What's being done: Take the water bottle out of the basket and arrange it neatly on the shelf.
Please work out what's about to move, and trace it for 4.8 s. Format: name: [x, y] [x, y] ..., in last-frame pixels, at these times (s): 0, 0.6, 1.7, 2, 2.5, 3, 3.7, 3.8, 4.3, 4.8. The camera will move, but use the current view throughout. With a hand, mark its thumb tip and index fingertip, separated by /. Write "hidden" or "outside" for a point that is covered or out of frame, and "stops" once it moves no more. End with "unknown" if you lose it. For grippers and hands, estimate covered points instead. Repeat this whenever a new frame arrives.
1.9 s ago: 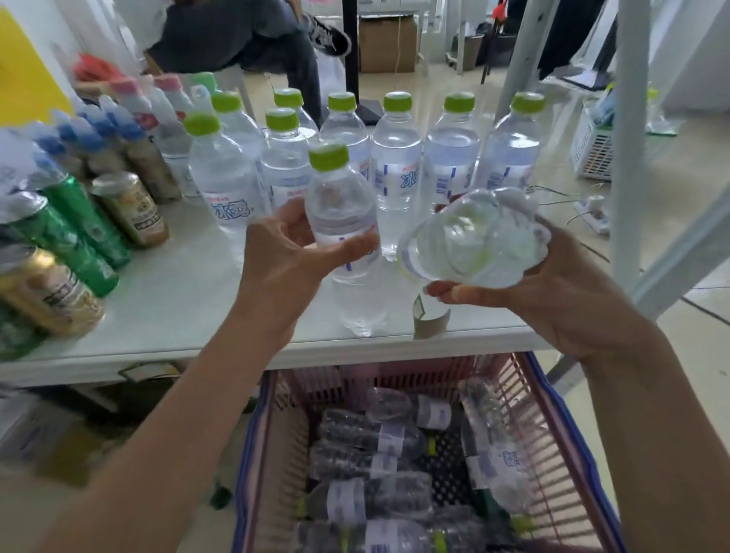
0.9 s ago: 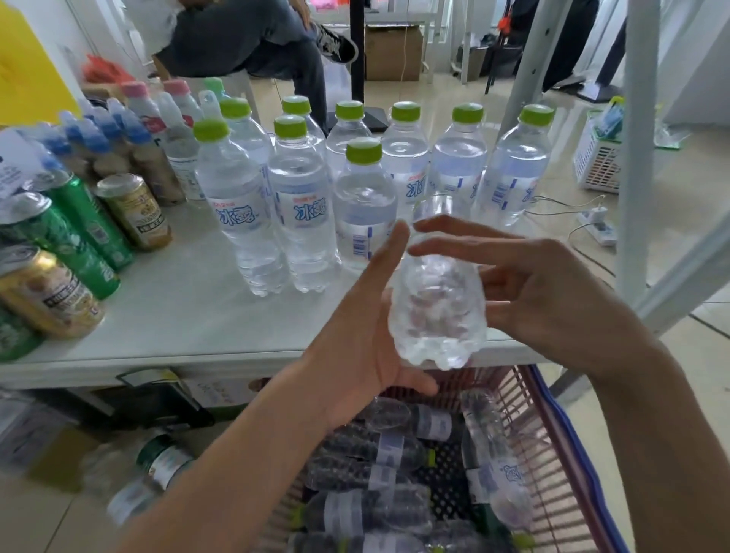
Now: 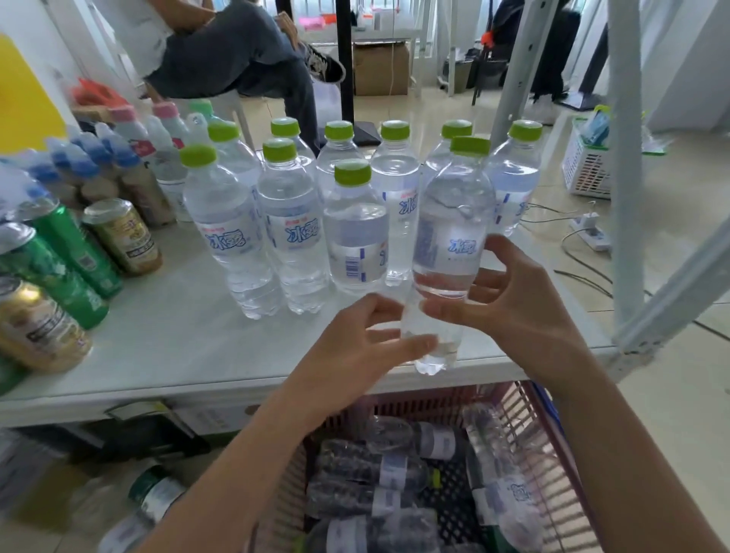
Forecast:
clear water bottle with lime cap: [452, 253] [414, 238] [402, 250] stops
clear water bottle with lime cap: outside outside outside outside outside outside outside outside [398, 495] [436, 247]
clear water bottle with lime cap: [371, 534] [371, 534] [371, 534] [371, 534] [371, 534] [373, 547] [369, 538] [364, 523] [470, 304] [578, 200]
left hand: [438, 339]/[418, 310] [379, 310]/[375, 352] [422, 448]/[386, 461] [354, 542]/[325, 544] outside outside outside/[399, 544] outside [397, 516]/[410, 460] [454, 318]/[429, 258]
right hand: [422, 312]/[449, 244] [388, 300]/[422, 248] [421, 387]/[438, 407] [452, 503]/[461, 510] [434, 481]/[449, 478] [350, 545]/[385, 523] [375, 524]/[421, 516] [385, 502]/[442, 492] [550, 351]/[506, 354] [526, 274]/[514, 238]

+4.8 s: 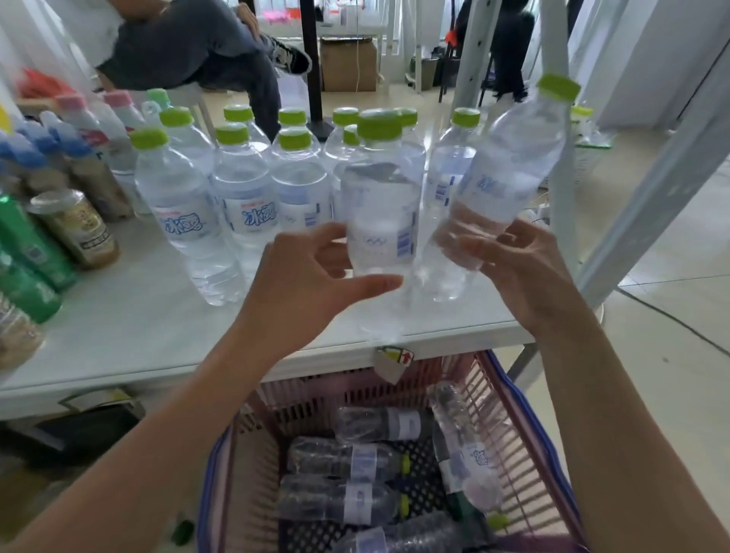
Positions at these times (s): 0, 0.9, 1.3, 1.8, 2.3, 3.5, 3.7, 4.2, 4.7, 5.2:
clear water bottle with lime cap: [381, 222] [433, 206] [428, 210] [397, 204] stops
clear water bottle with lime cap: [504, 177] [483, 208] [452, 204] stops
clear water bottle with lime cap: [342, 502] [342, 502] [342, 502] [342, 502] [346, 505] [231, 449] [182, 352] [179, 249] [185, 249] [186, 241]
clear water bottle with lime cap: [468, 450] [468, 450] [468, 450] [468, 450] [465, 451] [399, 248] [373, 205] [261, 249] [259, 242] [248, 230]
left hand: [397, 286]/[376, 234] [444, 249]/[399, 273] [412, 284]/[393, 251] [343, 465]/[339, 452] [327, 487]/[331, 463] [237, 482]/[236, 457] [172, 396]/[196, 356] [209, 299]/[185, 264] [238, 298]/[197, 253] [238, 293]/[212, 257]
right hand: [464, 247]/[457, 216] [450, 258]/[462, 228] [444, 280]/[474, 254] [451, 410]/[449, 415] [453, 456]/[438, 445] [416, 326]/[387, 250] [378, 267]/[369, 203] [239, 275]/[271, 240] [253, 318]/[296, 297] [240, 304]/[286, 287]

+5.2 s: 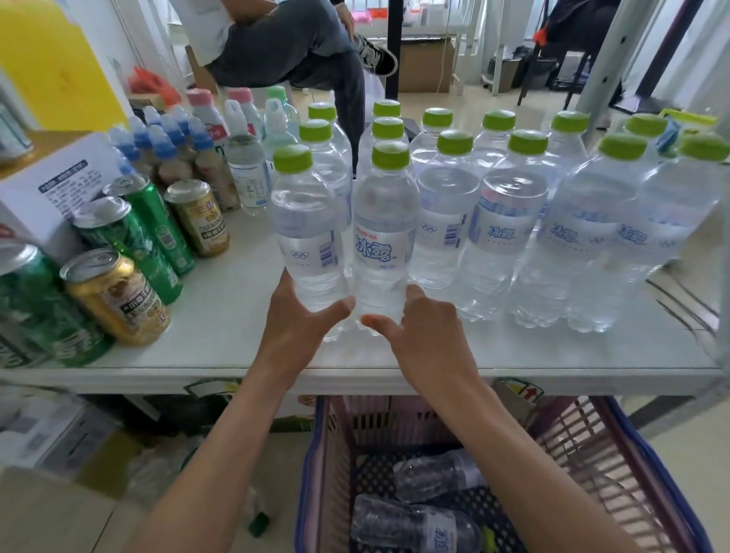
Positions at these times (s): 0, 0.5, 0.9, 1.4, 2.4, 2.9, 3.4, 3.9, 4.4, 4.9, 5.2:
clear water bottle with lime cap: [422, 527] [422, 527] [422, 527] [422, 527] [422, 527] [422, 527] [422, 527] [422, 527] [428, 523] [418, 544] [453, 516]
clear water bottle with lime cap: outside outside outside outside outside outside outside outside outside [482, 520] [534, 392]
left hand: [356, 300]/[332, 259] [379, 313]/[328, 246] [377, 310]/[326, 246] [378, 311]/[333, 248] [376, 314]/[334, 254] [378, 314]/[331, 256] [377, 322]/[330, 272] outside outside/[397, 529] outside/[391, 530] outside/[407, 526]
right hand: [360, 313]/[399, 298] [427, 293]/[426, 304] [429, 304]/[435, 322] [465, 284]/[468, 313] [523, 313]/[531, 338] [572, 317]/[580, 338] [543, 328]/[552, 351] [516, 512]/[511, 513] outside/[467, 543] outside/[509, 522] [564, 467]/[516, 407]

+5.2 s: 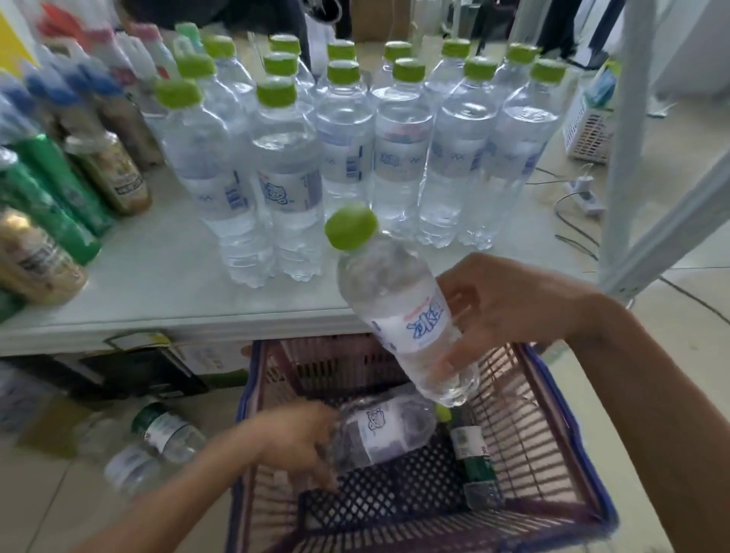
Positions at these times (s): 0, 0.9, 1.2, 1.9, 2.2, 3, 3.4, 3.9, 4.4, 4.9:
clear water bottle with lime cap: [374, 433] [372, 191] [372, 194] [349, 189] stops
clear water bottle with lime cap: [403, 308] [448, 185] [442, 195] [412, 186] stops
clear water bottle with lime cap: [390, 406] [390, 406] [390, 406] [390, 406] [390, 406] [394, 414] [387, 427] [348, 413] [360, 412] [450, 300]
water bottle with dark green cap and label: [471, 450] [471, 450] [471, 450] [471, 450] [471, 450] [467, 446] [451, 459] [429, 398] [500, 302] [577, 176]
left hand: [332, 485]/[336, 447] [403, 283]/[388, 239] [403, 254]/[365, 220] [388, 262]/[335, 271] [382, 272]/[331, 295] [393, 454]/[369, 408] [384, 445]/[375, 422] [333, 448]/[337, 417] [308, 432]/[365, 400] [444, 374]/[457, 298]
right hand: [433, 370]/[400, 327] [426, 250]/[430, 215] [415, 251]/[425, 215] [394, 279]/[413, 244] [414, 296]/[427, 274] [453, 431]/[459, 403] [433, 446]/[453, 423] [431, 422]/[416, 340] [500, 344]/[453, 257] [555, 231]/[570, 150]

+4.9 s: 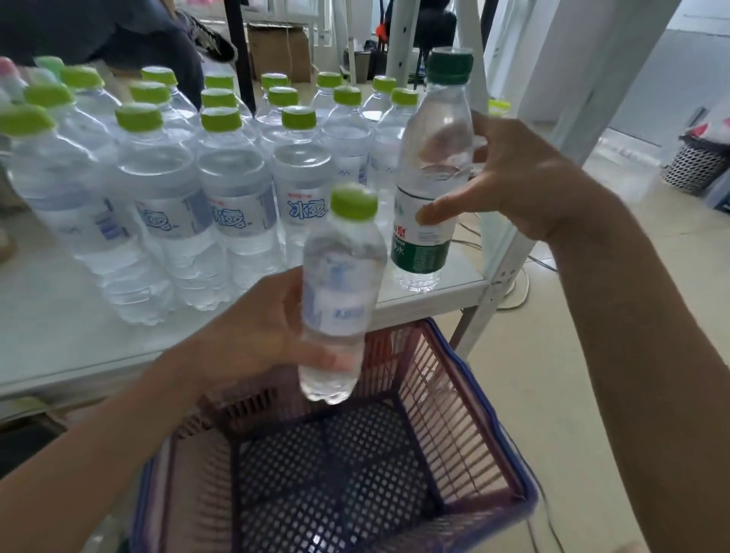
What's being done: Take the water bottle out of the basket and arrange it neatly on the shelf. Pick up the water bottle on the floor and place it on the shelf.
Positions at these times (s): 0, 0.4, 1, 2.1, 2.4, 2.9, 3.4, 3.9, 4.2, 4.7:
clear water bottle with lime cap: [340, 296] [385, 203] [370, 197] [364, 199] stops
water bottle with dark green cap and label: [431, 177] [438, 209] [424, 203] [386, 243] stops
water bottle with dark green cap and label: [60, 526] [60, 526] [60, 526] [60, 526] [60, 526] [60, 526] outside outside outside [117, 216]
left hand: [350, 370]/[356, 298] [414, 250]/[382, 210] [393, 242]/[337, 208] [227, 418]/[230, 419] outside outside outside/[14, 543] outside outside outside
right hand: [425, 225]/[427, 158] [422, 234]/[443, 186] [407, 263]/[412, 225] [239, 413]/[273, 422] [101, 510]/[110, 510] [60, 550]/[32, 541] outside/[4, 541] outside outside [73, 305]/[77, 246]

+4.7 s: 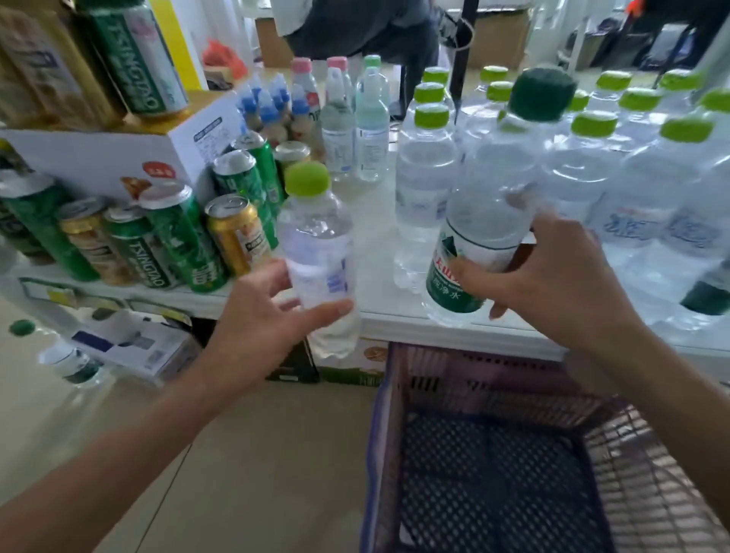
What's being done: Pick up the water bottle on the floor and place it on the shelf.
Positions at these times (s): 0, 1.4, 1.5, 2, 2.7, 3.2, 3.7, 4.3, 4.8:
water bottle with dark green cap and label: [709, 291] [709, 291] [709, 291] outside outside stops
clear water bottle with lime cap: [319, 260] [405, 236] [403, 235] [397, 237] [392, 228] [403, 229] [402, 230] [400, 232] [389, 231]
water bottle with dark green cap and label: [488, 205] [480, 244] [480, 244] [480, 244] [480, 244] [480, 244] [474, 237] stops
left hand: [349, 309]/[337, 269] [468, 319]/[420, 261] [471, 321]/[420, 263] [479, 330]/[415, 255] [477, 315]/[412, 268] [474, 315]/[418, 264] [468, 314]/[419, 262] [462, 317]/[417, 267] [455, 321]/[411, 266]
right hand: [442, 273]/[466, 227] [477, 341]/[498, 300] [524, 328]/[546, 320] [610, 321]/[716, 271] [600, 307]/[725, 274] [593, 330]/[616, 343] [465, 302]/[479, 275] [512, 290]/[507, 300] [555, 312]/[552, 323]

